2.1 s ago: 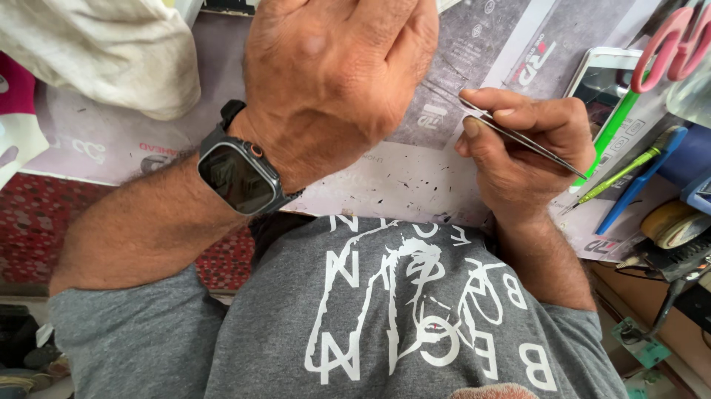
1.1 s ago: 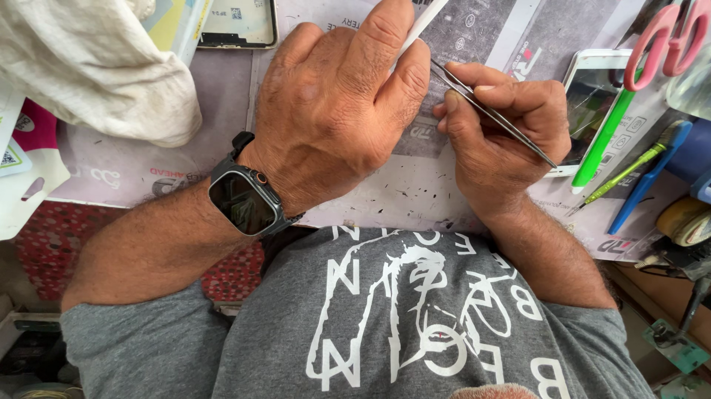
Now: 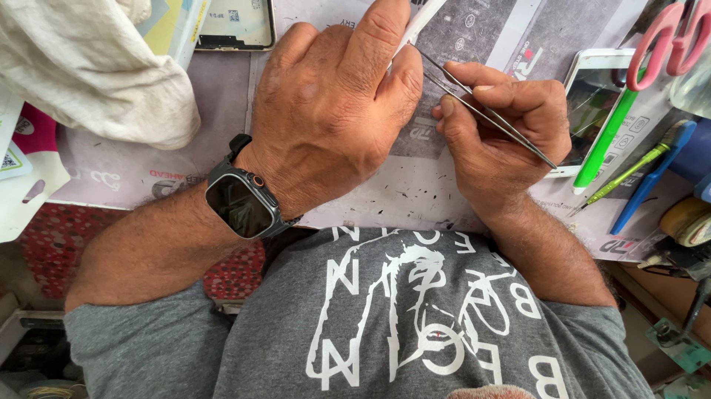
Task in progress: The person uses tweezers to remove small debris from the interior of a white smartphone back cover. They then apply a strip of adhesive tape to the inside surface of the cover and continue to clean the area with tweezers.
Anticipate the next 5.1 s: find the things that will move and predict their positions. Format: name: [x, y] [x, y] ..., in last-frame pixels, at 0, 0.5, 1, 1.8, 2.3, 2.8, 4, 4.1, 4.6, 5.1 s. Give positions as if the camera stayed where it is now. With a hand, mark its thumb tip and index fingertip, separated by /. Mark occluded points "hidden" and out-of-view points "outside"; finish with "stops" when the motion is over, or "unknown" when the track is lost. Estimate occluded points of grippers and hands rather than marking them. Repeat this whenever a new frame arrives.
metal tweezers: [487, 111] [486, 111] [486, 113] [493, 113] [499, 115] [506, 119] [505, 106] [503, 106] stops
left hand: [378, 75]/[384, 56] [366, 77]/[380, 53] [378, 73]/[384, 55] [380, 76]/[401, 55] stops
right hand: [456, 98]/[494, 93] [455, 97]/[493, 97] [453, 102]/[492, 97] [461, 101]/[499, 100] [467, 104]/[508, 99] [475, 103]/[515, 99] [480, 99]/[516, 95] [477, 98]/[512, 94] [473, 98]/[505, 96] [474, 98]/[507, 98]

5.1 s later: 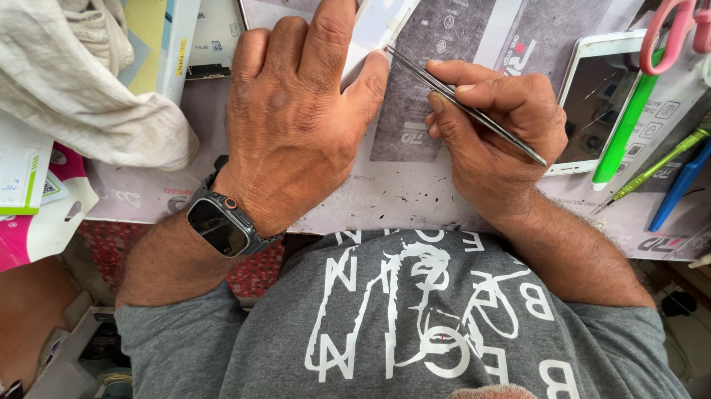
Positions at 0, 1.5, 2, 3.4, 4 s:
white smartphone back cover: [375, 28] [379, 27] [381, 29] [388, 29] [395, 7]
left hand: [338, 87]/[360, 65] [350, 87]/[363, 69] [345, 83]/[354, 74] [357, 81]/[355, 68] [337, 74]/[361, 24]

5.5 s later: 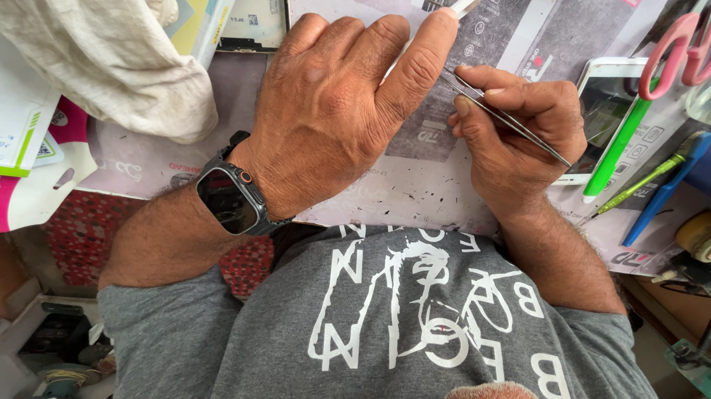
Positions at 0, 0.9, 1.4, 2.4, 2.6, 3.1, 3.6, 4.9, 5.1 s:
white smartphone back cover: [461, 8] [460, 7] [466, 9] [454, 19] [448, 23] [452, 54] stops
metal tweezers: [502, 116] [505, 115] [506, 117] [509, 123] [510, 121] [520, 156] [497, 145] [502, 127] [510, 127]
left hand: [382, 69]/[431, 21] [381, 69]/[429, 25] [381, 76]/[434, 31] [389, 82]/[434, 33] [393, 85]/[435, 37] [385, 82]/[428, 51] [373, 61]/[429, 29] [367, 69]/[425, 32] [369, 67]/[424, 32]
right hand: [469, 98]/[504, 97] [471, 98]/[506, 97] [471, 101]/[505, 96] [469, 107]/[506, 101] [467, 107]/[504, 98] [489, 141]/[534, 137] [469, 129]/[501, 129] [472, 117]/[506, 113] [479, 117]/[516, 112]

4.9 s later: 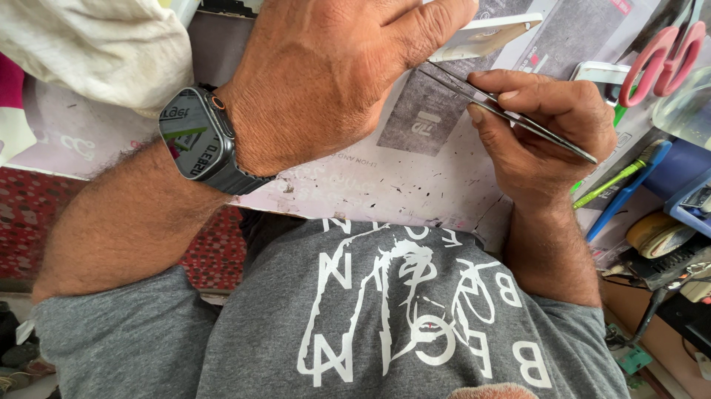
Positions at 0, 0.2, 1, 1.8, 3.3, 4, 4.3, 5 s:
white smartphone back cover: [480, 38] [479, 35] [482, 38] [484, 40] [485, 45] [487, 47] [483, 47] [472, 51]
metal tweezers: [509, 113] [515, 114] [518, 110] [526, 98] [528, 100] [539, 108] [588, 197] [468, 134]
left hand: [384, 42]/[457, 3] [387, 39]/[456, 3] [392, 38]/[453, 6] [389, 37]/outside [393, 41]/[454, 9] [397, 47]/[453, 14] [399, 37]/[459, 13] [396, 39]/[467, 14]
right hand: [477, 102]/[515, 99] [484, 102]/[523, 99] [485, 95]/[522, 97] [491, 87]/[528, 84] [491, 93]/[530, 83] [508, 102]/[548, 93] [541, 183]/[604, 149] [471, 166]/[505, 146]

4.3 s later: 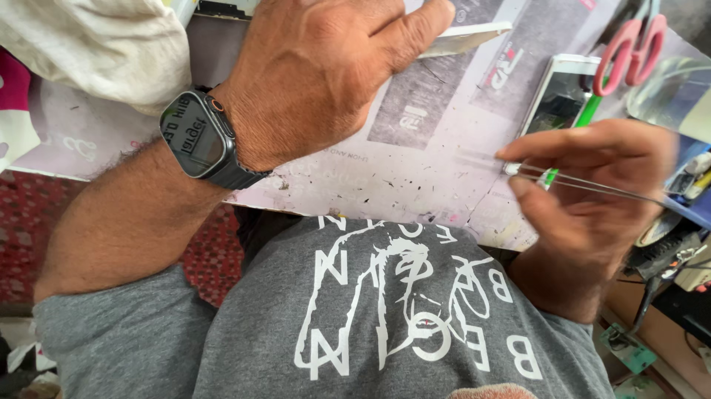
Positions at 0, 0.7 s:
metal tweezers: [572, 181] [457, 130]
right hand: [527, 171]/[583, 134] [463, 162]/[493, 140]

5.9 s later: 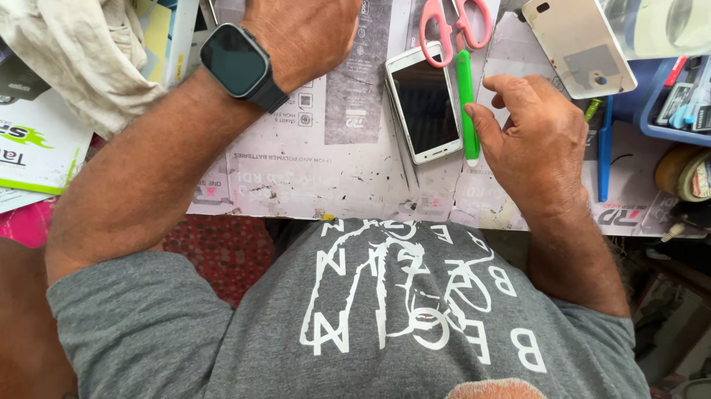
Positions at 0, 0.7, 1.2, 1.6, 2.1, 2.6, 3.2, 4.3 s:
roll of clear adhesive tape: hidden [411, 67] [419, 31] [412, 43] [420, 42] [412, 44] [416, 44] [394, 9]
left hand: [345, 9]/[333, 12] [378, 79]/[390, 72] [380, 54]/[376, 37] [377, 60]/[380, 29] [367, 37]/[364, 22] [357, 30]/[357, 31] [359, 17]/[364, 31] outside/[349, 23]
right hand: [471, 108]/[490, 90] [431, 78]/[443, 49] [428, 82]/[428, 72] [435, 78]/[461, 29] [442, 68]/[461, 43] [433, 72]/[447, 51] [437, 76]/[453, 44] [466, 13]/[479, 7]

